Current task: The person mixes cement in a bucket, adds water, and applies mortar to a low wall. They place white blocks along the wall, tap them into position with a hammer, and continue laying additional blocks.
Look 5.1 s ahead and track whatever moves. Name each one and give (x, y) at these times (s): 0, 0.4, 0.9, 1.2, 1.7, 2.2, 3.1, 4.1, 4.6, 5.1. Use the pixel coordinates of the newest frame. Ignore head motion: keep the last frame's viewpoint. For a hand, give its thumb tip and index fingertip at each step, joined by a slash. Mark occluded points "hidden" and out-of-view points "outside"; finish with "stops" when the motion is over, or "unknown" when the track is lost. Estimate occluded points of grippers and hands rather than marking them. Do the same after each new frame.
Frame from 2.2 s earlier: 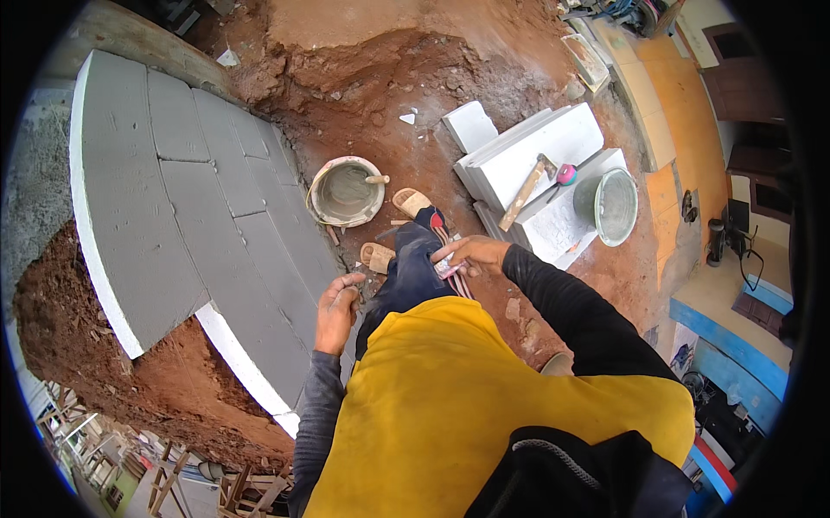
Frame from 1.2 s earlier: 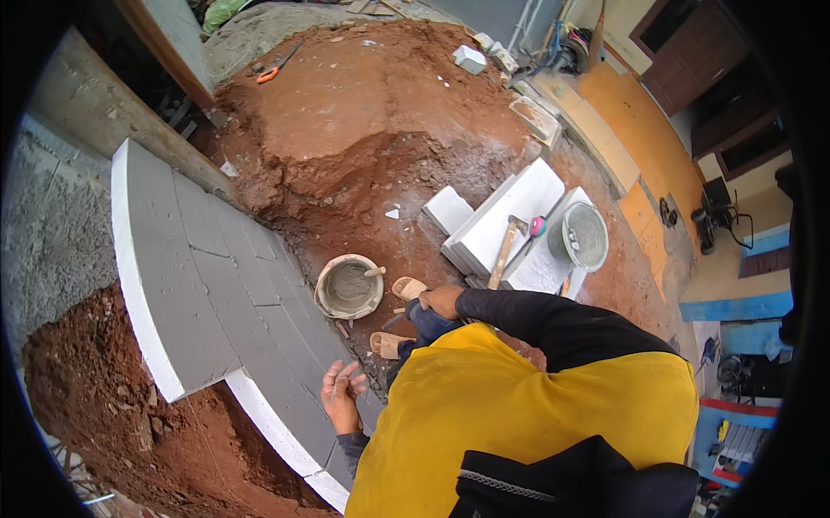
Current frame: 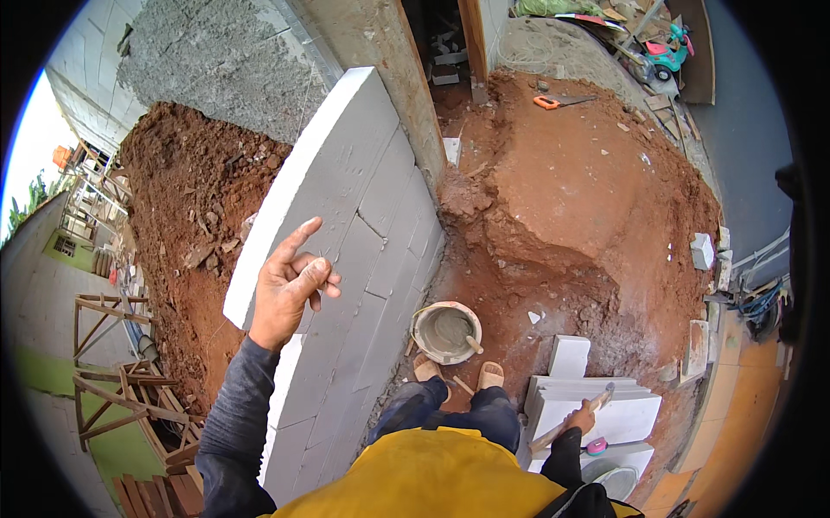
hatchet with wooden handle: (577, 416) (554, 360) (511, 303) (509, 274) (414, 155) (394, 156) (393, 86) (396, 79) (407, 73) (399, 75)
left hand: (321, 263)/(315, 225) (274, 122)/(286, 102) (342, 74)/(343, 74) (354, 76)/(357, 74) (357, 79)/(357, 78) (357, 80)/(357, 78) (356, 80)/(359, 77) (358, 81)/(361, 80) (361, 124)/(331, 89) (361, 123)/(338, 91)
right hand: (587, 400)/(581, 406) (561, 340)/(560, 343) (509, 329)/(517, 308) (501, 317)/(507, 323) (415, 182)/(417, 194) (391, 185)/(396, 194) (422, 118)/(436, 105) (428, 101)/(439, 83) (428, 95)/(448, 84) (419, 95)/(442, 84)

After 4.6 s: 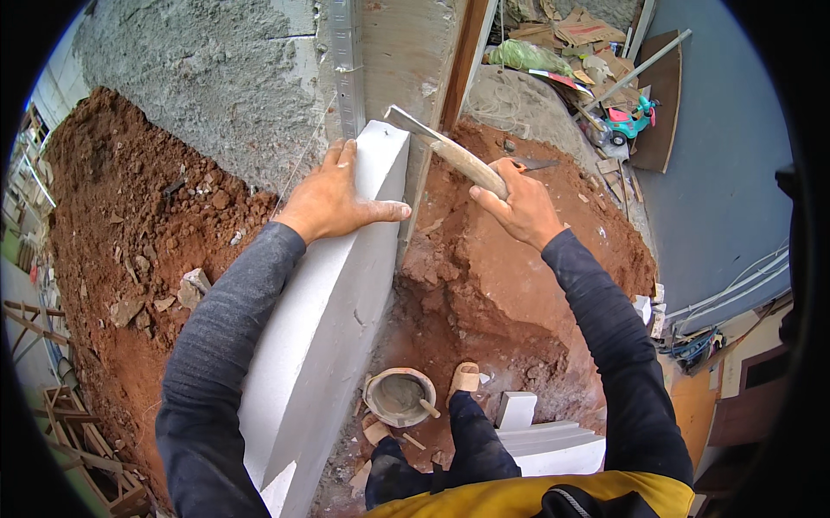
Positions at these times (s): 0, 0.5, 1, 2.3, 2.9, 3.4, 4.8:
hatchet with wooden handle: (454, 154) (433, 149) (447, 136) (440, 126) (436, 139) (478, 131) outside
left hand: (382, 207)/(341, 141) (381, 205)/(348, 146) (382, 205)/(351, 149) (381, 204)/(349, 149) (380, 205)/(349, 150) (384, 210)/(338, 150) (236, 430)/(241, 392)
right hand: (477, 192)/(493, 178) (462, 186)/(484, 173) (468, 179)/(486, 168) (467, 159)/(488, 149) (468, 168)/(491, 160) (499, 182)/(513, 193) outside/(364, 504)

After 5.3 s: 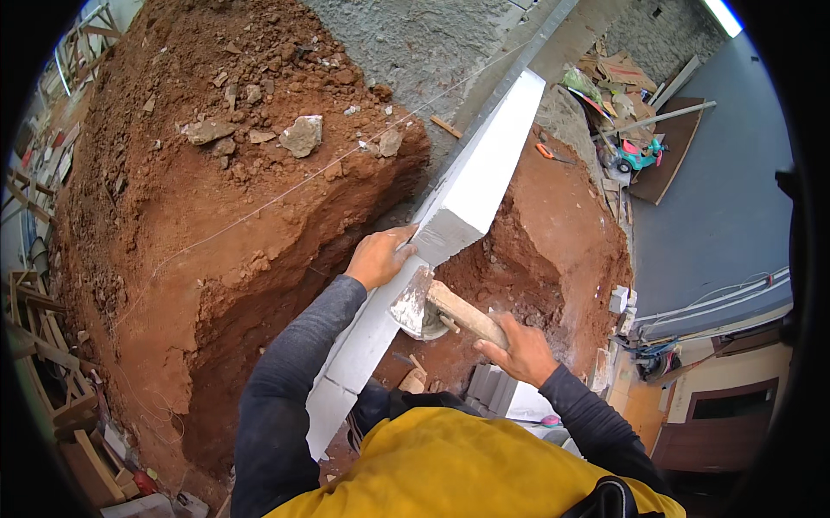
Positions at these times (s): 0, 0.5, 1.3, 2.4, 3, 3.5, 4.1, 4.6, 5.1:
hatchet with wooden handle: (451, 306) (472, 282) (552, 162) (516, 460) (516, 460) (516, 460) hidden hidden hidden
pinkish-white mortar bucket: (425, 320) (425, 320) (425, 320) (425, 320) (436, 310) (460, 374) (467, 417) (455, 406) (465, 398)
mortar trowel with wooden handle: (443, 318) (443, 318) (443, 318) (443, 318) (440, 317) (457, 396) (465, 420) (450, 404) (459, 377)
left hand: (412, 250)/(416, 227) (415, 253)/(417, 230) (434, 251)/(398, 196) (386, 365)/(372, 348) (417, 319)/(415, 316) (435, 377)/(432, 379) (431, 423)/(426, 427) (411, 422)/(409, 420) (423, 429)/(415, 422)
right hand: (479, 349)/(491, 320) (498, 314)/(516, 291) (556, 171)/(554, 188) (503, 393)/(510, 386) (446, 329)/(447, 326) (474, 402)/(470, 394) (482, 432)/(480, 429) (479, 419)/(473, 405) (494, 386)/(494, 374)

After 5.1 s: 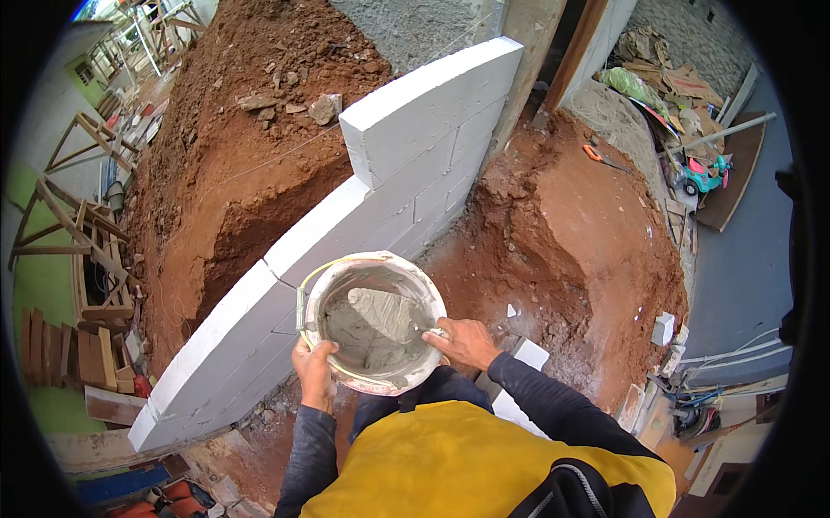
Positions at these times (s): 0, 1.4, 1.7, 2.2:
pinkish-white mortar bucket: (373, 322) (301, 369) (303, 371) (301, 378)
mortar trowel with wooden handle: (397, 319) (410, 200) (386, 203) (393, 175)
left hand: (330, 344)/(326, 334) (273, 416)/(265, 404) (276, 416)/(269, 403) (277, 421)/(270, 412)
right hand: (426, 336)/(439, 331) (438, 218)/(457, 232) (418, 217)/(436, 233) (413, 186)/(431, 203)

